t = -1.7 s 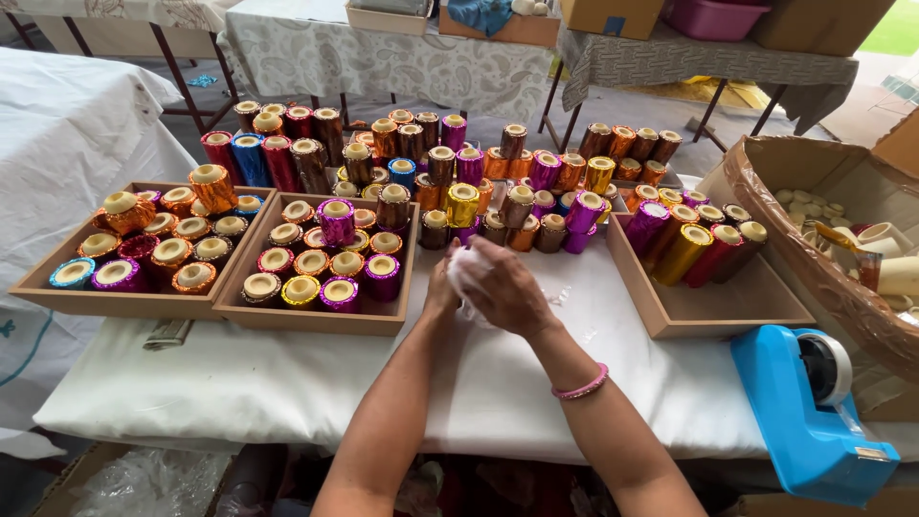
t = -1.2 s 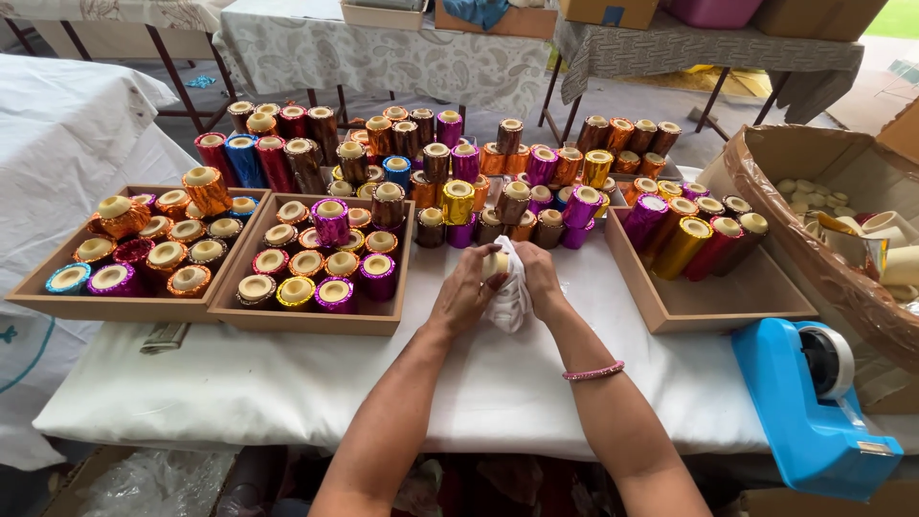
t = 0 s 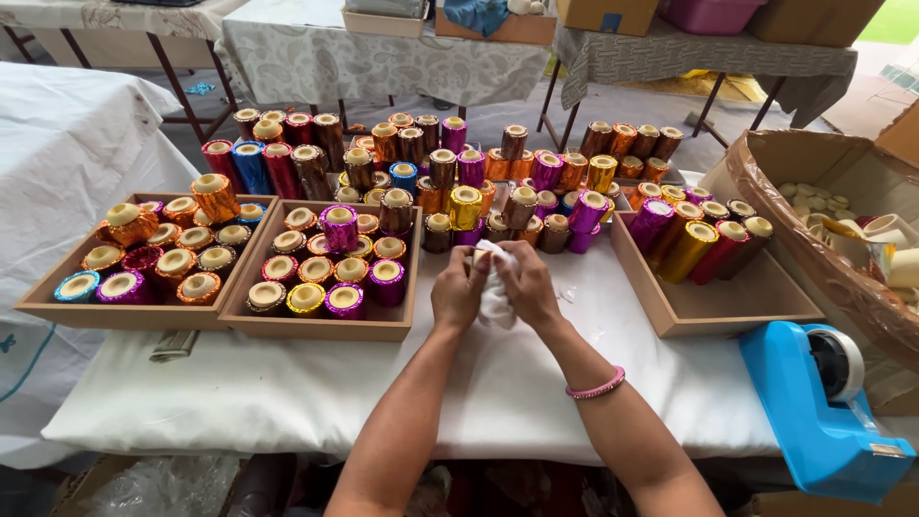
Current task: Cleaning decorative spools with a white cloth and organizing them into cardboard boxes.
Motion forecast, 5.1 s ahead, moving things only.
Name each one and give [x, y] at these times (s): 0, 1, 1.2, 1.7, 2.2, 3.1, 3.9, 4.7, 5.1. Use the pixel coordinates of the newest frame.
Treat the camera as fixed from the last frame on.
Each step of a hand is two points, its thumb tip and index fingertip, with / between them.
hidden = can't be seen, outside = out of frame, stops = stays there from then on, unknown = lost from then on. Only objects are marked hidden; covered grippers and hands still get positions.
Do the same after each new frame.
white cloth: [495, 289] [490, 278] [483, 288] [482, 282] [504, 270] [489, 267] [478, 265] [492, 270] [479, 267]
bare cream spool: [481, 258] [477, 260] [476, 260] [479, 261] [482, 261] [468, 255] [461, 261] [477, 253] [472, 253]
left hand: [489, 255]/[475, 253] [473, 247]/[471, 251] [464, 247]/[470, 264] [466, 248]/[475, 261] [493, 277]/[478, 245] [452, 240]/[456, 251] [479, 265]/[456, 237] [487, 270]/[467, 242] [484, 281]/[473, 253]
right hand: [498, 258]/[501, 246] [490, 259]/[487, 256] [470, 284]/[482, 250] [476, 283]/[478, 252] [504, 251]/[508, 244] [489, 274]/[497, 252] [479, 277]/[476, 260] [489, 273]/[492, 252] [486, 282]/[474, 248]

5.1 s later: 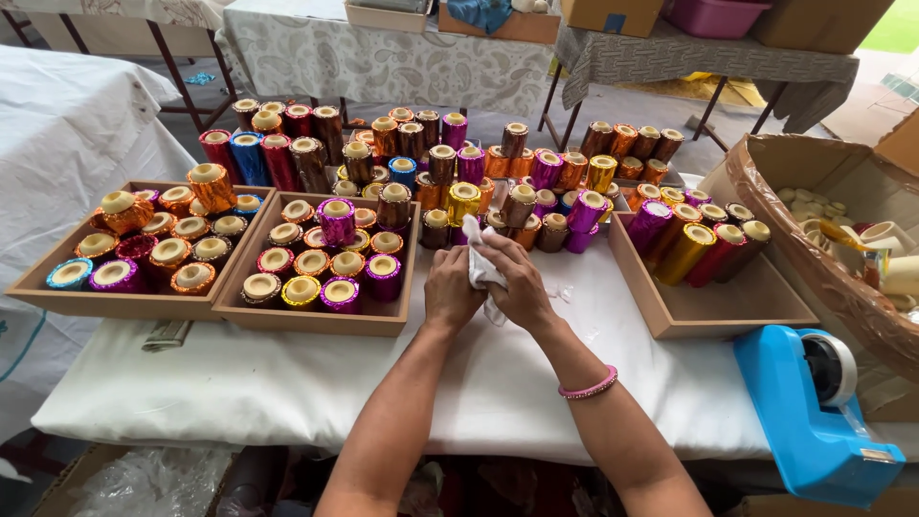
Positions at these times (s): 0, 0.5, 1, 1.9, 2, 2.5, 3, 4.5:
white cloth: [481, 264] [495, 268] [499, 269] [457, 260] [467, 256] [504, 276] [480, 266] [483, 281]
bare cream spool: [474, 251] [467, 251] [485, 254] [485, 253] [485, 253] [485, 253] [468, 258] [462, 267]
left hand: [486, 278]/[476, 251] [479, 249]/[466, 233] [487, 251]/[483, 245] [440, 239]/[465, 252] [446, 241]/[470, 253] [492, 255]/[477, 235] [457, 238]/[463, 253] [474, 253]/[473, 259]
right hand: [488, 280]/[476, 245] [499, 272]/[498, 252] [508, 251]/[507, 240] [471, 285]/[451, 270] [471, 286]/[461, 258] [512, 242]/[496, 245] [482, 269]/[482, 235] [478, 272]/[481, 245]

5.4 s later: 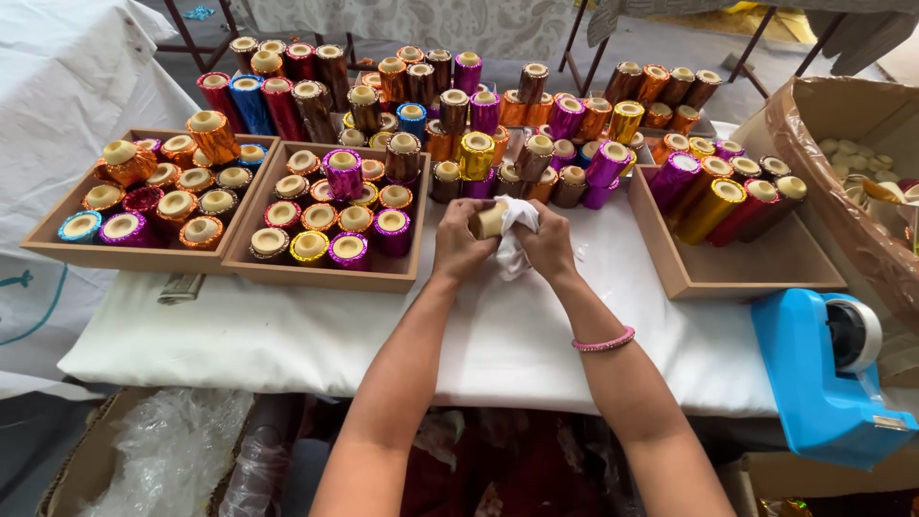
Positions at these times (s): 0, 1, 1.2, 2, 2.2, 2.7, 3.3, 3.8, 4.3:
white cloth: [515, 236] [509, 223] [531, 211] [494, 228] [502, 237] [513, 229] [500, 244] [505, 239] [509, 250]
bare cream spool: [490, 220] [492, 208] [492, 201] [473, 213] [490, 208] [490, 205] [484, 222] stops
left hand: [496, 237]/[491, 202] [494, 204]/[481, 192] [503, 210]/[482, 178] [454, 189]/[474, 209] [487, 199]/[483, 192] [492, 200]/[481, 203] [472, 193]/[479, 222] [472, 193]/[482, 215] [475, 199]/[483, 194]
right hand: [514, 225]/[514, 211] [511, 220]/[513, 196] [540, 198]/[545, 182] [489, 246]/[489, 205] [506, 217]/[507, 200] [506, 215]/[508, 186] [498, 235]/[486, 208] [499, 238]/[495, 204] [507, 222]/[497, 219]

